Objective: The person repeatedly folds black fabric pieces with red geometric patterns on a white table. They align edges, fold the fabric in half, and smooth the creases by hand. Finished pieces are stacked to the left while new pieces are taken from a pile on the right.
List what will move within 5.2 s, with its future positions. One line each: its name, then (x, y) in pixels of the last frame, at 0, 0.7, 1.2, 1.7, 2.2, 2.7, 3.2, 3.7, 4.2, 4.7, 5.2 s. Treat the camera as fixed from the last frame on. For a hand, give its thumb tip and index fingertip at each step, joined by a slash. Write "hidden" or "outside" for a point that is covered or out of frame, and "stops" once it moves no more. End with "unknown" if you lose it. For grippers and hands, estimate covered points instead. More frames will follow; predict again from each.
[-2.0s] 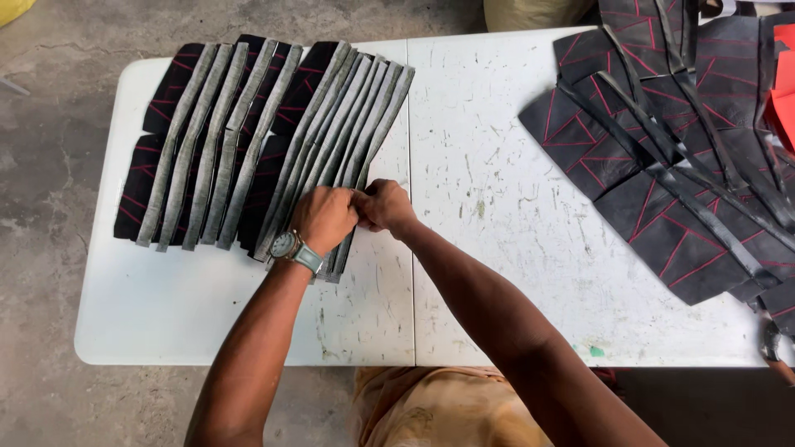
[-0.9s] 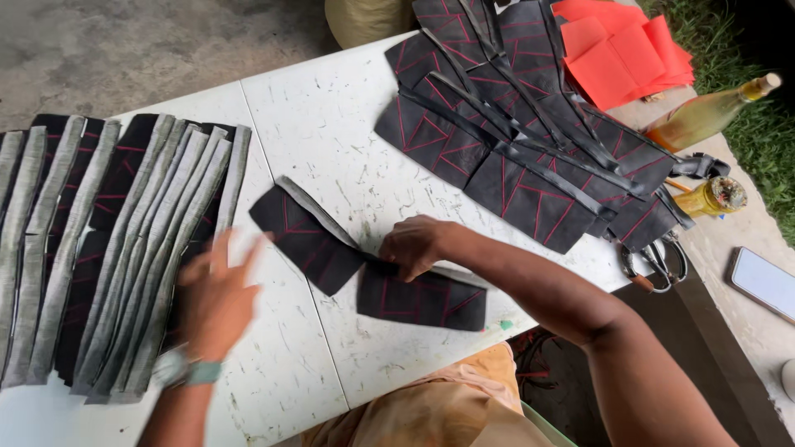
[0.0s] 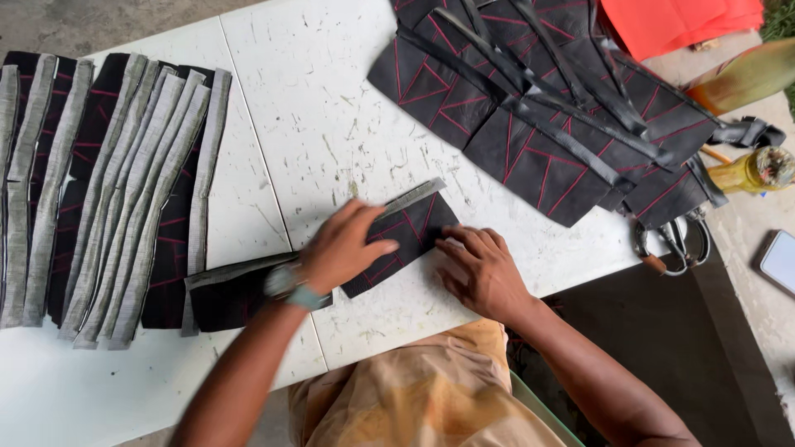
left hand: (391, 247)/(381, 208) (432, 184)/(426, 185) (431, 180)/(422, 180) (416, 188)/(406, 192) (413, 198)/(406, 192) (403, 201)/(389, 189) (385, 211)/(372, 202) (378, 219)/(370, 213) (371, 210)/(364, 213) (369, 209)/(358, 211) (357, 219)/(350, 223)
right hand: (445, 273)/(439, 239) (432, 249)/(433, 206) (432, 253)/(432, 210) (432, 248)/(429, 211) (429, 238)/(425, 194) (427, 240)/(418, 201) (423, 246)/(408, 205) (408, 246)/(398, 205) (402, 248)/(396, 209) (395, 251)/(378, 211) (395, 262)/(374, 225)

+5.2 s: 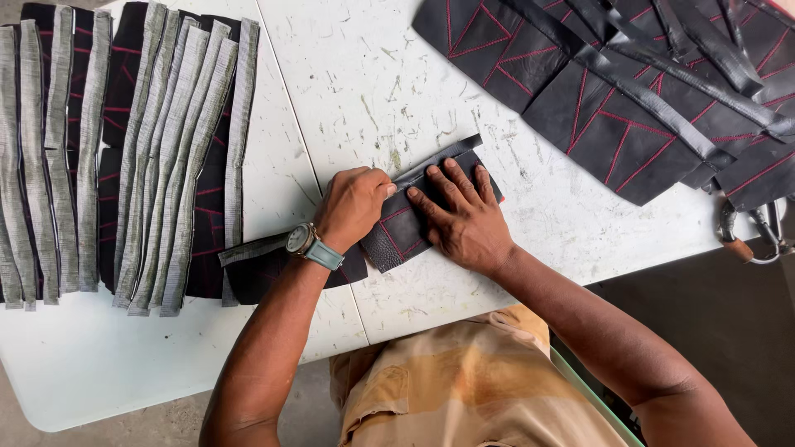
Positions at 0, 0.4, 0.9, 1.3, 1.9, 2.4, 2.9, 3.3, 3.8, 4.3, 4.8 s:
black two-panel fabric piece with red stitching and edge strip: (358, 241) (358, 239) (355, 238) (355, 238) (356, 239) (364, 237) (371, 238) (380, 223) (379, 222) (386, 224) (417, 203)
left hand: (392, 183)/(384, 187) (393, 185)/(381, 189) (380, 190)/(372, 190) (376, 189)/(371, 188) (381, 193)/(373, 195) (391, 193)/(379, 193) (397, 190)/(381, 193) (382, 197)/(372, 189) (378, 192)/(359, 183) (385, 195)/(366, 181) (383, 226)/(368, 198)
right hand: (430, 230)/(410, 190) (417, 224)/(405, 188) (417, 225)/(402, 198) (415, 227)/(393, 195) (420, 227)/(396, 194) (467, 189)/(457, 147) (445, 191)/(441, 148) (411, 227)/(405, 187) (410, 234)/(395, 193) (487, 173)/(476, 131) (438, 205)/(424, 163)

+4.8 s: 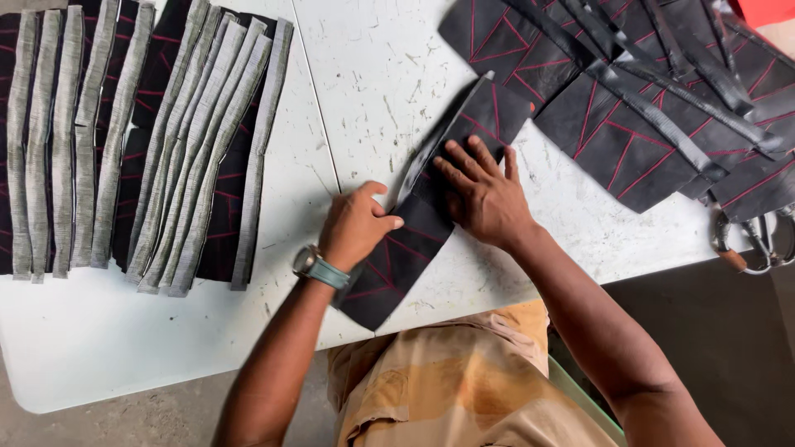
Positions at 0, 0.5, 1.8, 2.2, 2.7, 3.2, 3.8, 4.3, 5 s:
black two-panel fabric piece with red stitching and edge strip: (430, 199) (431, 193) (426, 192) (425, 192) (442, 174) (442, 178) (445, 179) (462, 164) (457, 158)
left hand: (395, 219)/(381, 192) (396, 194)/(392, 192) (376, 199)/(356, 196) (375, 200)/(356, 193) (394, 204)/(381, 185) (385, 209)/(371, 183) (374, 201)/(356, 196) (395, 186)/(376, 174) (382, 198)/(359, 198)
right hand: (450, 202)/(439, 160) (422, 241)/(412, 207) (417, 227)/(405, 188) (413, 237)/(392, 201) (419, 233)/(412, 197) (421, 235)/(410, 201) (416, 241)/(394, 203) (451, 195)/(445, 156) (419, 230)/(405, 203)

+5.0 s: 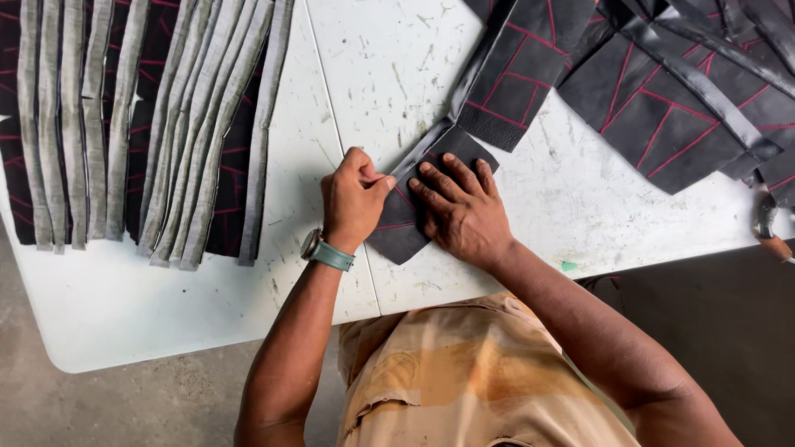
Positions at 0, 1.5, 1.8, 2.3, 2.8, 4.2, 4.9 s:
black two-panel fabric piece with red stitching and edge strip: (472, 134) (478, 138) (478, 133) (480, 134) (483, 136) (489, 131) (498, 119)
left hand: (391, 176)/(367, 175) (374, 185)/(354, 183) (380, 186)/(359, 171) (364, 192)/(339, 190) (356, 207)/(335, 196) (368, 205)/(342, 203) (374, 195)/(346, 194)
right hand: (429, 211)/(415, 182) (416, 229)/(391, 189) (403, 222)/(391, 188) (404, 235)/(388, 203) (400, 238)/(377, 201) (403, 238)/(386, 193) (457, 178)/(457, 129)

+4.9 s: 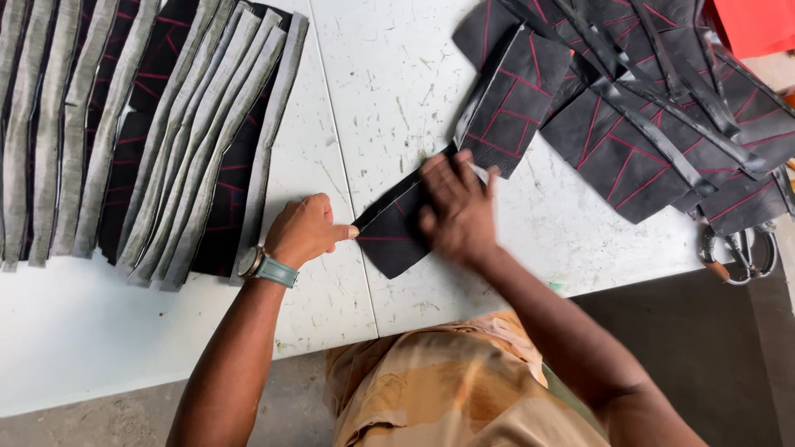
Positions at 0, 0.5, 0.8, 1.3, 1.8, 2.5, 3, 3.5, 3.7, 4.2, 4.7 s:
black two-panel fabric piece with red stitching and edge strip: (472, 161) (473, 162) (447, 195) (448, 196) (458, 189) (437, 209) (449, 203) (452, 200) (451, 207) (451, 204) (456, 203)
left hand: (355, 230)/(326, 229) (348, 232)/(324, 222) (371, 252)/(364, 238) (404, 224)/(384, 197) (421, 181)/(412, 144) (420, 188)/(405, 144) (440, 198)/(408, 132) (443, 198)/(414, 130) stops
right hand: (433, 214)/(433, 169) (458, 190)/(459, 152) (432, 219)/(433, 188) (457, 200)/(462, 156) (467, 179)/(473, 136) (487, 253)/(505, 243) (405, 125)/(414, 86) (397, 103)/(402, 66) (423, 145)/(428, 104) (429, 152)/(430, 113) (412, 69)/(419, 68)

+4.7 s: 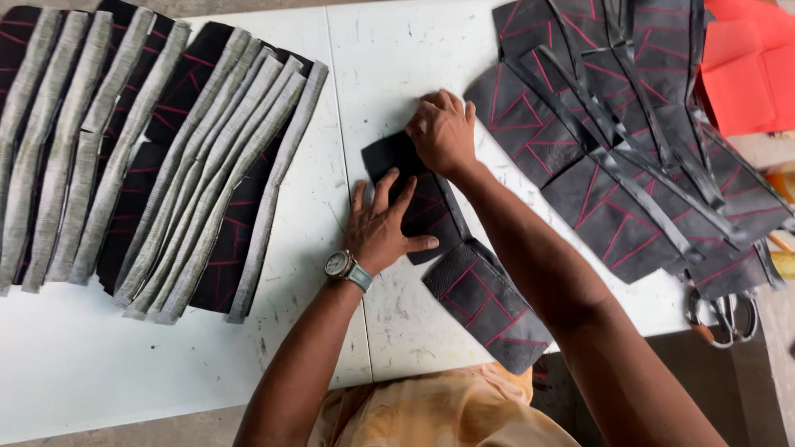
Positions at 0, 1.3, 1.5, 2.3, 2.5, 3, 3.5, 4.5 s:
black two-panel fabric piece with red stitching and edge strip: (448, 253) (451, 258) (447, 254) (439, 226) (442, 222) (437, 202) stops
left hand: (435, 245)/(411, 180) (437, 246)/(410, 182) (435, 247)/(412, 182) (464, 279)/(436, 215) (466, 300)/(446, 230) (460, 267)/(448, 207) stops
right hand: (412, 128)/(418, 128) (453, 277)/(461, 240) (448, 270)/(461, 229) (485, 311)/(488, 293) (467, 232)/(477, 229) (465, 210)/(480, 204) (461, 200)/(476, 193) (464, 210)/(473, 205)

